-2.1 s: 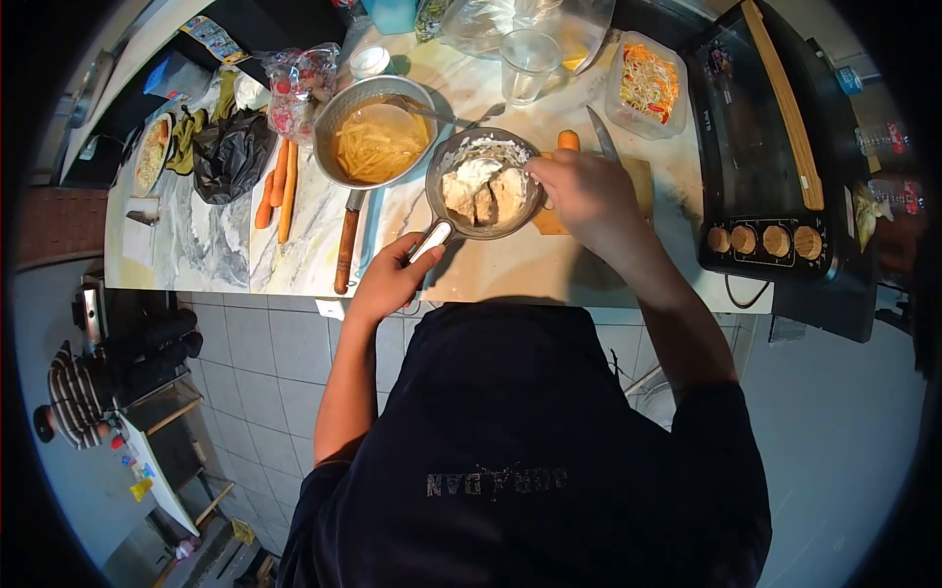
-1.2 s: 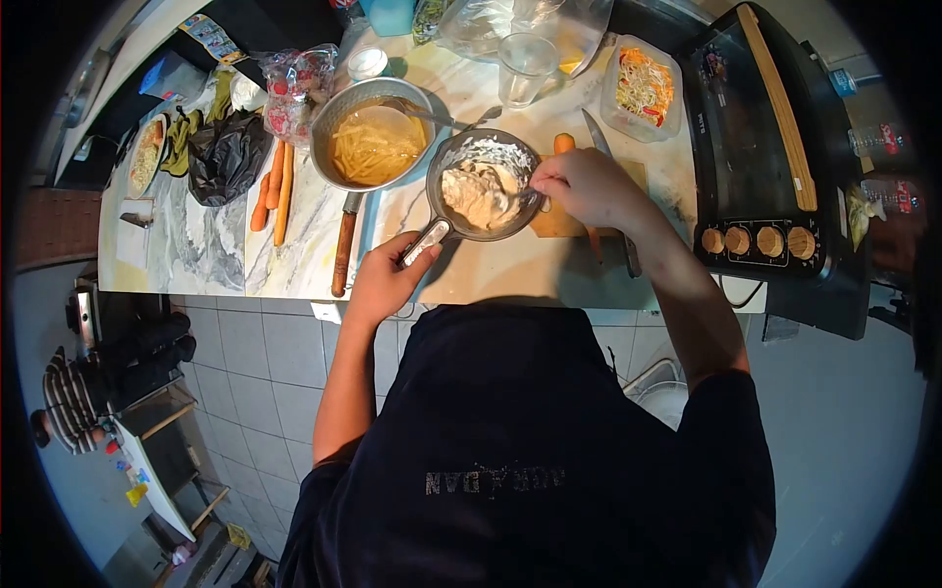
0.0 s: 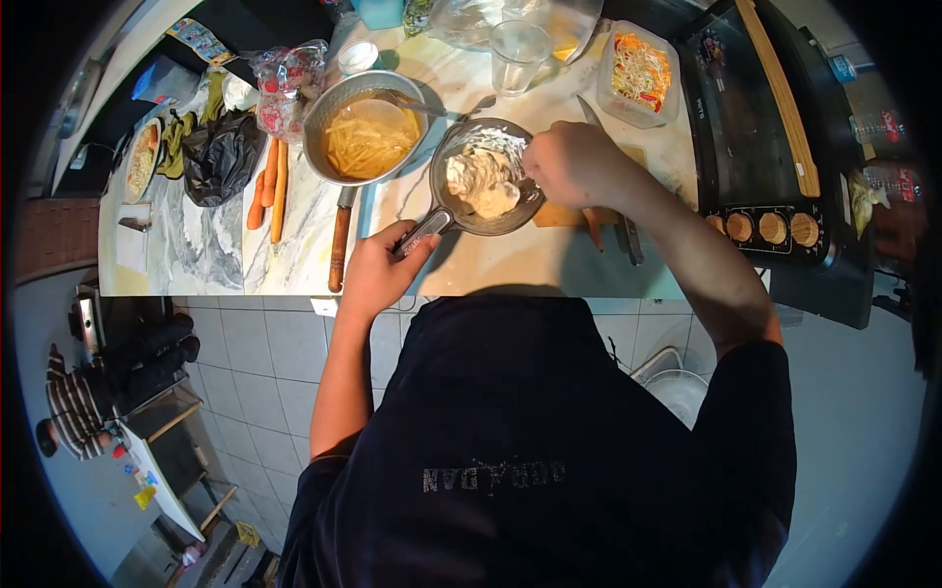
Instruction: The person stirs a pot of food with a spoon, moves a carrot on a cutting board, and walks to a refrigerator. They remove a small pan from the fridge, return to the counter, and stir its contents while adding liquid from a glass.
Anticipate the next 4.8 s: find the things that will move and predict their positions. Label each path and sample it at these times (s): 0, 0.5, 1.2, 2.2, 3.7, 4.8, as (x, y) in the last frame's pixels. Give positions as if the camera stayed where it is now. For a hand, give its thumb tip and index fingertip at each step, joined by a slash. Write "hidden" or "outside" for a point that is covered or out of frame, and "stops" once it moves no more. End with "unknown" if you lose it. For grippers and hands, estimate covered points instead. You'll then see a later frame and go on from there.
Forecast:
metal spoon: (517, 184) (495, 173) (494, 170) (520, 182) (539, 173) (539, 173)
clear plastic cup: (518, 56) (518, 56) (518, 56) (518, 56) (525, 56) (469, 111)
right hand: (542, 164)/(543, 164) (526, 172)/(521, 167) (530, 180)/(527, 175) (546, 179)/(548, 181) (519, 83)/(532, 23) (507, 103)/(468, 66)

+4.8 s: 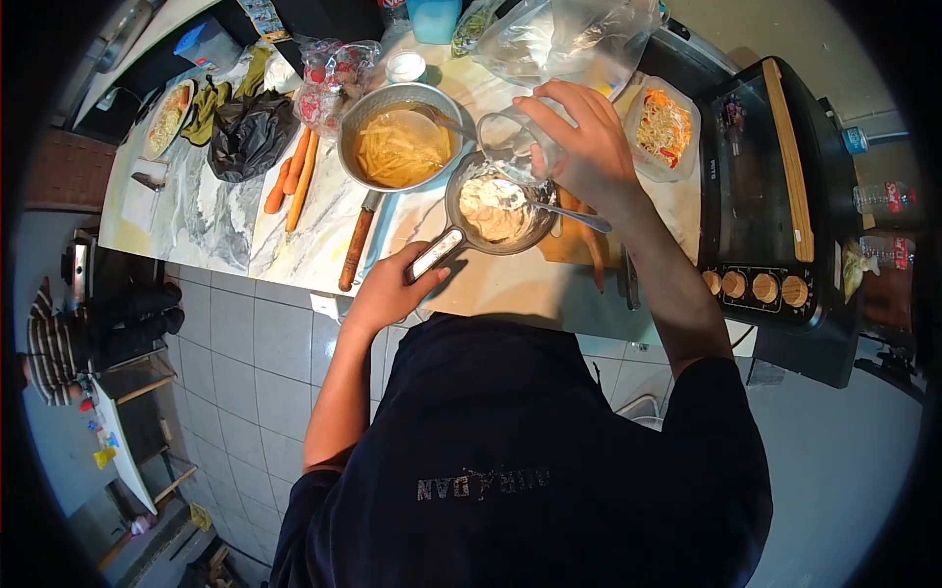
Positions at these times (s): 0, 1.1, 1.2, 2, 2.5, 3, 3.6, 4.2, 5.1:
metal spoon: (562, 212) (562, 212) (562, 212) (562, 212) (562, 212) (548, 198) (532, 215) (526, 184) (526, 207)
clear plastic cup: (517, 144) (521, 149) (528, 140) (560, 107) stops
left hand: (445, 270)/(429, 245) (446, 270)/(431, 250) (446, 270)/(430, 251) (447, 264)/(430, 253) (446, 264)/(432, 256) (453, 269)/(444, 262) stops
right hand: (545, 142)/(521, 101) (552, 149)/(530, 102) (548, 153)/(537, 96) (534, 126)/(566, 90) (571, 160)/(585, 167) (568, 196)/(572, 199) (554, 210)/(560, 212) (547, 190)/(553, 193) (551, 200)/(553, 207)

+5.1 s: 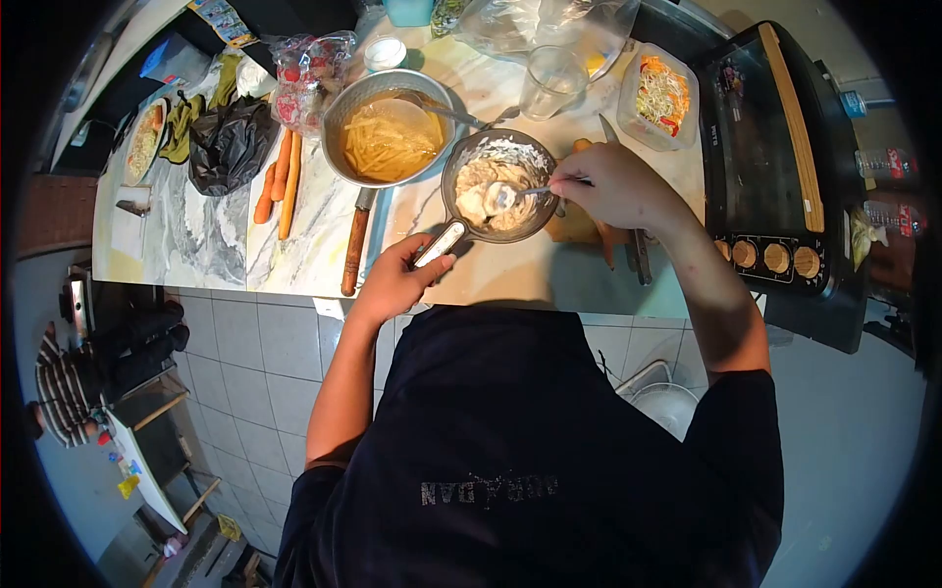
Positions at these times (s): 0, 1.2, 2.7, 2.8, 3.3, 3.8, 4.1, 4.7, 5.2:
metal spoon: (530, 191) (525, 209) (534, 171) (538, 174) (548, 182) (524, 190) (531, 185) (512, 202) (543, 166)
left hand: (455, 257)/(446, 255) (452, 255)/(443, 247) (453, 253)/(448, 241) (452, 254)/(449, 236) stops
right hand: (556, 182)/(558, 188) (553, 203)/(562, 206) (554, 166)/(550, 161) (566, 170)/(561, 164) (580, 191)/(588, 195) (553, 199)/(550, 194) (559, 196)/(554, 193) (545, 226)/(544, 227) (576, 180)/(577, 183)

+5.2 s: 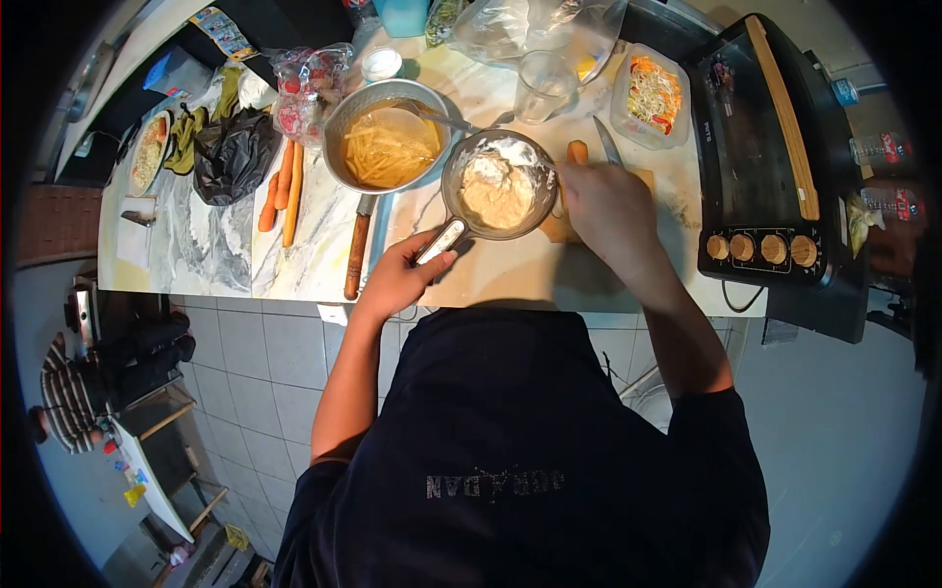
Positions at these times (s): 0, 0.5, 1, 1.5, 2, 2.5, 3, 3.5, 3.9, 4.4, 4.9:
metal spoon: (536, 166) (516, 185) (538, 205) (517, 216) (535, 178) (540, 177) (546, 187) (538, 194) (531, 200) (514, 209) (543, 182)
right hand: (568, 179)/(570, 182) (552, 199)/(554, 201) (567, 211)/(571, 217) (546, 216)/(543, 216) (565, 209)/(562, 203) (574, 210)/(572, 207) (568, 208)/(575, 215) (567, 209)/(568, 214) (559, 212)/(561, 216) (546, 211)/(539, 209) (569, 210)/(564, 197)

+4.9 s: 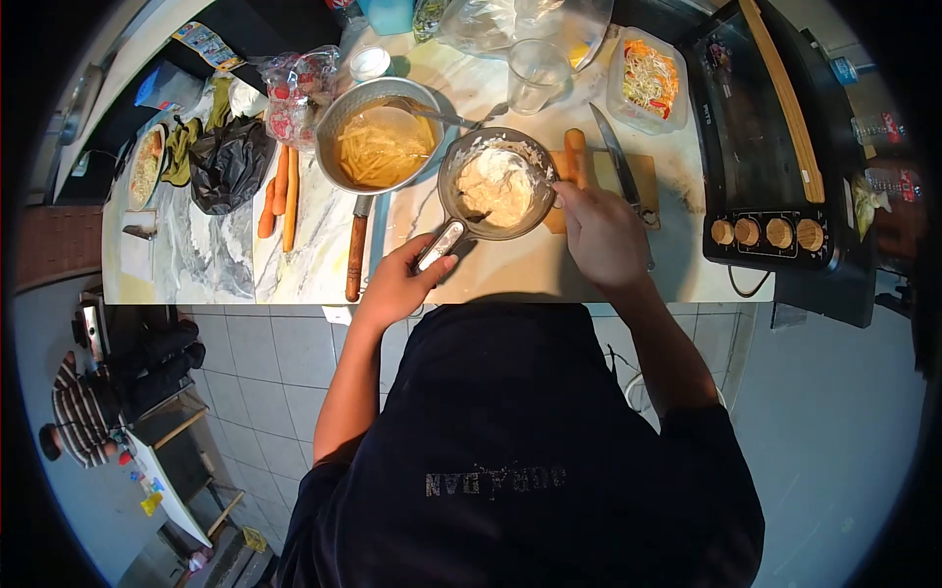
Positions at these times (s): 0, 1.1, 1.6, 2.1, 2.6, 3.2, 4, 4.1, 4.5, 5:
small dark saucepan of batter: (497, 184) (495, 184) (496, 184) (491, 199) stops
metal spoon: (539, 173) (534, 191) (533, 188) (531, 198) stops
wooden-handled metal pot of potato strips: (380, 135) (380, 135) (380, 135) (380, 135) (381, 136) (379, 143) (160, 71) (140, 41) hidden outside
left hand: (453, 256)/(443, 240) (439, 267)/(424, 246) (441, 260)/(430, 247) (447, 268)/(427, 267) (377, 248)/(355, 243) (365, 235)/(354, 256) (133, 255)/(149, 287) (102, 199)/(116, 232) (127, 41)/(111, 81) (165, 14)/(147, 50)
right hand: (567, 200)/(561, 188) (546, 197)/(557, 177) (546, 173)/(551, 185) (538, 182)/(544, 199) (532, 210)/(535, 228) (550, 227)/(549, 242) (530, 211)/(547, 223) (536, 209)/(545, 223) (548, 212)/(550, 222) (547, 216)/(551, 219)

